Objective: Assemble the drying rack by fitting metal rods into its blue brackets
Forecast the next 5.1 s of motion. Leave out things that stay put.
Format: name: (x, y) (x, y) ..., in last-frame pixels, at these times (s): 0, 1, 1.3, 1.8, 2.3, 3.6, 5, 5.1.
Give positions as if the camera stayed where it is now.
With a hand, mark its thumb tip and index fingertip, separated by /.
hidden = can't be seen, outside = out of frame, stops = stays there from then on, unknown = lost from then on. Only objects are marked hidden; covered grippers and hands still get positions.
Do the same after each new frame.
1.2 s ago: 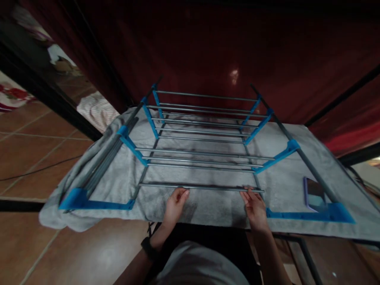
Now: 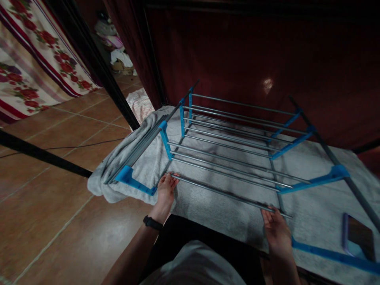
grey metal rod: (217, 191) (220, 190) (221, 190) (218, 190) (223, 192) (220, 192) (229, 195) (229, 195)
left hand: (171, 174)/(170, 175) (188, 177)/(186, 181) (198, 181)/(194, 185) (213, 189)/(208, 189) (220, 193)/(215, 192) (218, 193)/(216, 192) (197, 183)/(196, 184) (192, 181)/(192, 181)
right hand: (275, 210)/(275, 210) (276, 210)/(276, 213) (275, 210)/(275, 213) (261, 206)/(263, 208) (240, 199)/(241, 200) (278, 208)/(276, 206) (242, 203)/(244, 203) (243, 203)/(245, 203)

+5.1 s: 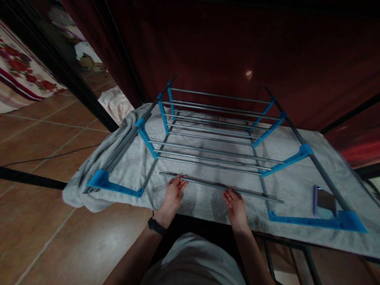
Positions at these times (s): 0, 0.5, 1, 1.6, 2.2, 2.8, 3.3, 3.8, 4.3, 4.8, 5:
grey metal rod: (216, 185) (215, 186) (212, 185) (212, 184) (210, 182) (207, 180) (208, 180) (211, 184) (210, 184) (207, 181) (201, 173)
left hand: (180, 177)/(180, 177) (167, 175)/(167, 174) (191, 180)/(188, 183) (212, 187)/(206, 186) (207, 184)/(202, 184) (202, 182)/(195, 184) (204, 181)/(198, 183) (213, 186)/(208, 186) (213, 187)/(209, 186) (209, 180)/(205, 180) (212, 177)/(208, 170)
right hand: (229, 191)/(231, 191) (230, 192)/(232, 191) (225, 190)/(228, 189) (219, 189)/(222, 187) (239, 188)/(240, 186) (268, 190)/(267, 188) (258, 187)/(258, 188) (223, 187)/(226, 187) (218, 188)/(222, 187) (224, 185)/(224, 184) (226, 182)/(225, 182)

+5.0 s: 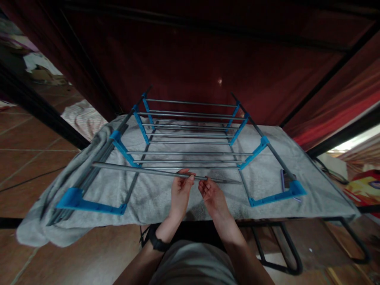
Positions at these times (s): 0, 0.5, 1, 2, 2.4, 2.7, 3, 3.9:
grey metal rod: (183, 176) (176, 165) (201, 182) (191, 188) (192, 187) (192, 187) (193, 188) (197, 187)
left hand: (193, 177)/(189, 172) (179, 166)/(175, 153) (188, 188)/(187, 184) (186, 192)/(188, 190) (188, 191)/(189, 190) (189, 191)/(189, 191) (190, 192)/(190, 191) (196, 191)/(198, 190)
right hand: (208, 179)/(206, 180) (199, 188)/(198, 182) (224, 181)/(225, 180) (247, 181)/(244, 181) (244, 180)/(245, 184) (241, 181)/(243, 184) (240, 181)/(242, 185) (230, 184)/(232, 184)

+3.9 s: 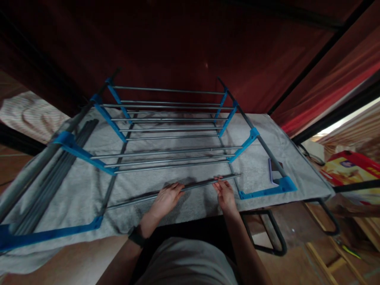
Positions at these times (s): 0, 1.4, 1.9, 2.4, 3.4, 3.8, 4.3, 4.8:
grey metal rod: (184, 188) (188, 184) (186, 185) (185, 184) (176, 185) (177, 184) (177, 184) (181, 185)
left hand: (183, 193)/(185, 190) (134, 195)/(128, 188) (130, 192)/(125, 192) (133, 191)/(129, 190) (160, 189)/(155, 188) (159, 190)/(156, 187) (160, 190)/(156, 189) (164, 191)/(161, 188)

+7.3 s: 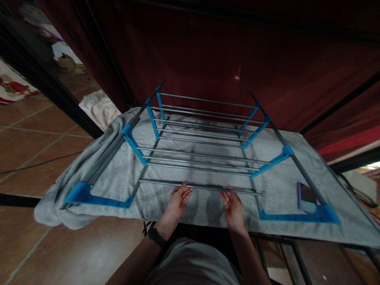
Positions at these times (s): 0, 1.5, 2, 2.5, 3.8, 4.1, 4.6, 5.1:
grey metal rod: (199, 187) (195, 186) (199, 186) (208, 186) (192, 185) (191, 185) (197, 186) (202, 186)
left hand: (187, 185)/(185, 187) (146, 180)/(147, 180) unknown
right hand: (231, 191)/(230, 190) (256, 194)/(254, 193) (249, 191)/(249, 190) (240, 188)/(241, 188) (241, 188)/(240, 188) (249, 188)/(247, 188) (230, 189)/(232, 190) (234, 191)/(236, 194)

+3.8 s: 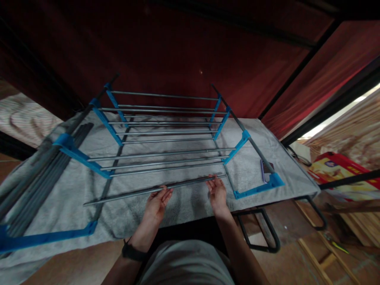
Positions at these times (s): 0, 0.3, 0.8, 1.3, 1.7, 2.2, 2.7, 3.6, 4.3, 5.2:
grey metal rod: (168, 187) (167, 187) (173, 186) (179, 185) (180, 186) (179, 185) (179, 185) (175, 186) (171, 186) (166, 183)
left hand: (167, 189)/(164, 188) (167, 189)/(163, 187) (175, 187)/(171, 187) (156, 186)/(152, 192) (133, 188)/(132, 190) (125, 189)/(125, 189) (119, 191)/(123, 189) (160, 189)/(155, 192) (158, 190)/(152, 192) (173, 183)/(172, 180)
right hand: (215, 177)/(215, 178) (223, 176)/(221, 176) (206, 181)/(207, 181) (210, 182)/(212, 184) (212, 182)/(213, 183) (212, 181)/(213, 184) (212, 181)/(214, 184) (207, 181)/(209, 183) (227, 177)/(223, 178) (202, 182)/(205, 182)

